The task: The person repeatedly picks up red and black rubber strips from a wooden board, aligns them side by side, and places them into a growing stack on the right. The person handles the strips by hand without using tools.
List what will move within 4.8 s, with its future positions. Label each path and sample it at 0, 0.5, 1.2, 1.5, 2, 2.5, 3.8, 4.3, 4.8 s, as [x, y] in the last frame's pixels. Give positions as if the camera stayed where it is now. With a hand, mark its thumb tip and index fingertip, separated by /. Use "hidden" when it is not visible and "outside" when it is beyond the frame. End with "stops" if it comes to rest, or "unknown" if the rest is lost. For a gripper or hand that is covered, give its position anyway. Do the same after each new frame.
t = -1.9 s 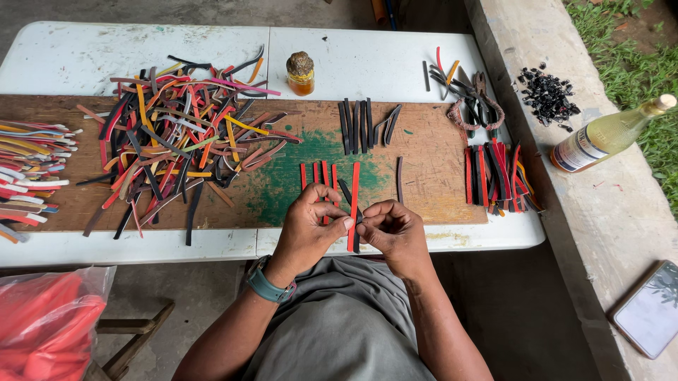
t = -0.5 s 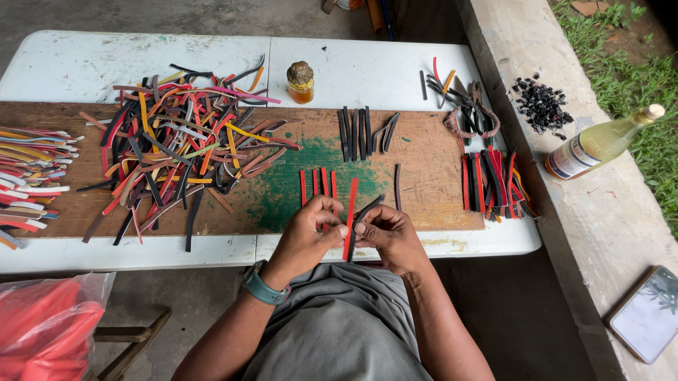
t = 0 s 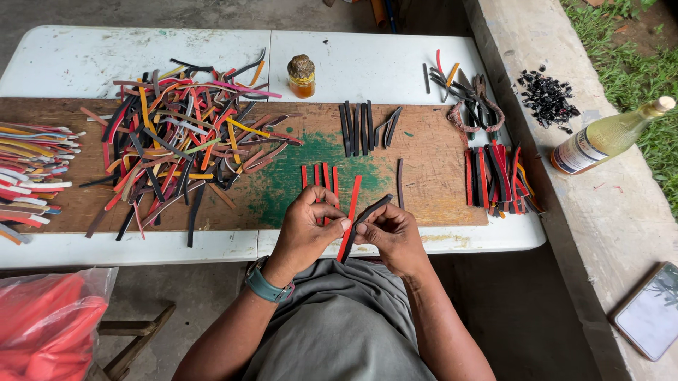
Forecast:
red rubber strip: [350, 218] [352, 219] [350, 225] [354, 230] [354, 231] [354, 235] [348, 246] [352, 242] hidden
black rubber strip: [356, 224] [357, 222] [355, 227] [361, 230] [360, 232] [359, 235] [353, 246] [358, 242] hidden
left hand: [348, 221]/[336, 202] [349, 223]/[335, 202] [348, 218]/[342, 195] [353, 214]/[342, 196] [353, 217]/[342, 200] [354, 213]/[354, 209] [353, 210]/[354, 205] [354, 212]/[354, 206] [290, 179]/[289, 172]
right hand: [361, 225]/[364, 222] [359, 225]/[361, 221] [363, 220]/[364, 214] [372, 212]/[373, 209] [368, 213]/[367, 211] [365, 217]/[365, 215] [367, 215]/[366, 211] [359, 221]/[359, 216] [519, 152]/[517, 151]

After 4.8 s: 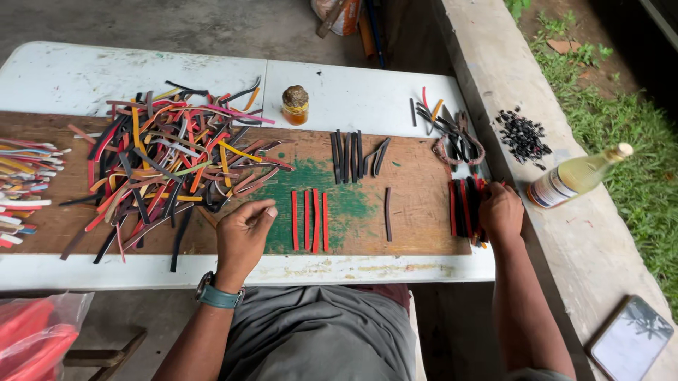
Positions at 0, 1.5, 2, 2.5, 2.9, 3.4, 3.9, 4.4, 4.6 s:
red rubber strip: [295, 219] [272, 205] [284, 207] [330, 222] [324, 223] [324, 221] [324, 222] [314, 221] [315, 221]
black rubber strip: [335, 158] [304, 147] [368, 229] [341, 224] [332, 223] [334, 225] [331, 228] stops
left hand: [274, 208]/[273, 199] [292, 228]/[284, 228] [278, 216]/[282, 211] [321, 250]/[331, 226] [319, 249]/[327, 224] stops
right hand: [489, 187]/[488, 186] [322, 132]/[323, 133] [384, 243]/[380, 234] [342, 246]/[337, 232] [335, 249]/[334, 231] [336, 254]/[333, 234] [331, 257]/[331, 240] stops

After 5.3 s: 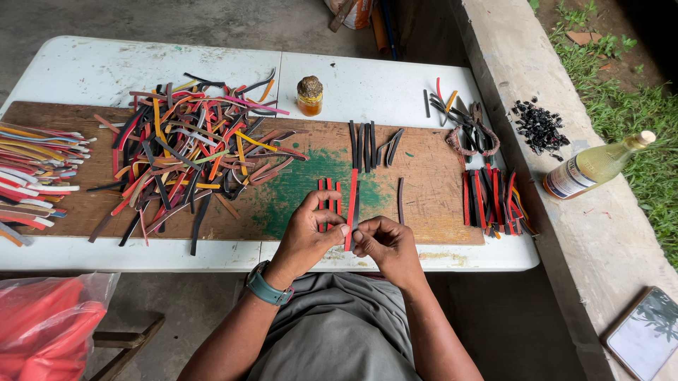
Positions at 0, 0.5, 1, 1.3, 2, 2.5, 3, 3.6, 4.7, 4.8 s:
red rubber strip: [352, 210] [346, 207] [350, 208] [351, 208] [357, 223] [359, 221] [358, 220] [360, 229] [354, 236] [354, 236]
black rubber strip: [357, 210] [360, 207] [357, 208] [356, 208] [362, 224] [368, 223] [364, 222] [365, 230] [360, 234] [360, 234]
left hand: [347, 230]/[338, 197] [345, 223]/[330, 207] [346, 225]/[331, 210] [345, 225]/[331, 211] [351, 233]/[348, 212] [354, 226]/[357, 217] [357, 226]/[350, 208] [359, 229]/[354, 207] [351, 228]/[338, 212] [353, 228]/[340, 211]
right hand: [359, 235]/[358, 234] [359, 232]/[360, 233] [359, 232]/[359, 234] [359, 231]/[360, 234] [362, 236]/[365, 233] [370, 232]/[370, 229] [369, 230]/[368, 230] [368, 236]/[372, 236] [365, 233]/[370, 223] [364, 232]/[369, 224]

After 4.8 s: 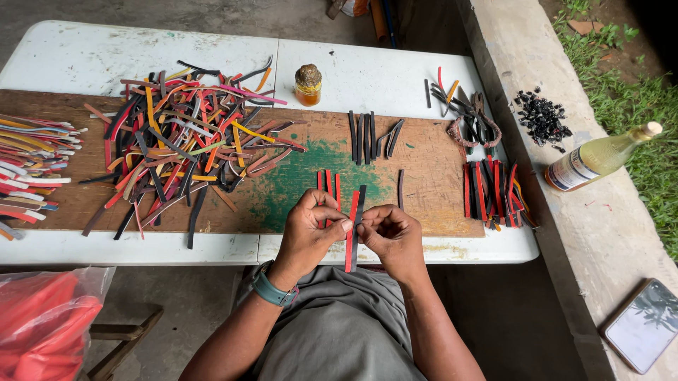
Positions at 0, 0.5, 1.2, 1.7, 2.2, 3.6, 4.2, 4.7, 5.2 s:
red rubber strip: [351, 231] [350, 236] [348, 243] [345, 249] [348, 259] [351, 224] [352, 240] [354, 236] [355, 228]
black rubber strip: [357, 229] [356, 233] [354, 242] [352, 249] [354, 259] [356, 225] [357, 242] [360, 236] [360, 229]
right hand: [361, 227]/[365, 219] [358, 229]/[363, 227] [363, 225]/[364, 218] [359, 226]/[363, 224] [364, 222]/[366, 216] [365, 236]/[371, 210] [363, 233]/[365, 214] [362, 231]/[372, 208] [364, 235]/[374, 207]

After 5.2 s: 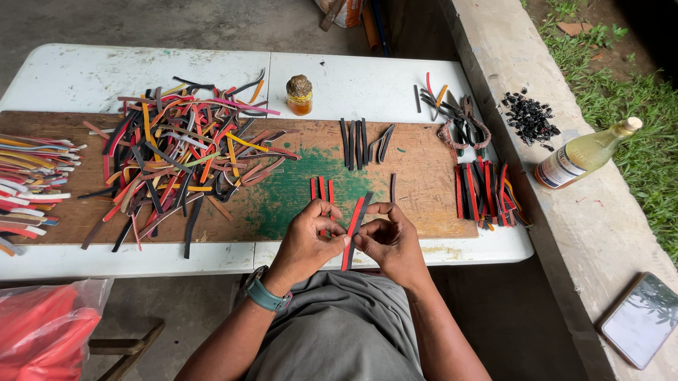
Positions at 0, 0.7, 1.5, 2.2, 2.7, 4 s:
red rubber strip: [314, 194] [314, 194] [314, 194] [314, 194] [314, 194] [335, 199]
black rubber strip: [344, 142] [344, 142] [344, 142] [344, 142] [361, 107] [351, 190]
left hand: [346, 240]/[336, 218] [350, 242]/[330, 231] [302, 205]/[295, 197] [314, 208]/[310, 206] [312, 197]/[303, 199] [334, 221]/[342, 191]
right hand: [358, 239]/[368, 211] [360, 242]/[365, 226] [490, 178]/[490, 176] [351, 114]/[358, 109] [380, 113]/[386, 114] [356, 225]/[353, 210]

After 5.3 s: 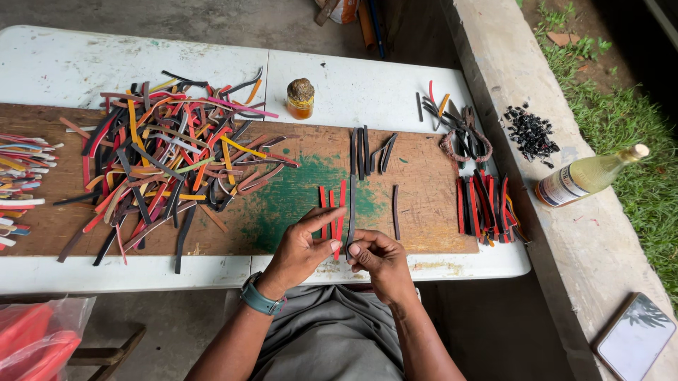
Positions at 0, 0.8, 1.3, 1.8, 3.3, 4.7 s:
red rubber strip: [340, 220] [339, 214] [339, 214] [340, 214] [347, 216] [348, 234]
black rubber strip: [352, 217] [357, 216] [356, 216] [349, 215] [361, 213] [353, 231]
left hand: [337, 244]/[345, 208] [338, 250]/[342, 201] [337, 251]/[343, 202] [338, 252]/[344, 204] [346, 235]/[334, 215] [346, 231]/[340, 208]
right hand: [353, 249]/[351, 236] [354, 253]/[354, 236] [355, 252]/[354, 237] [351, 255]/[351, 246] [359, 237]/[356, 236] [356, 235]/[353, 237]

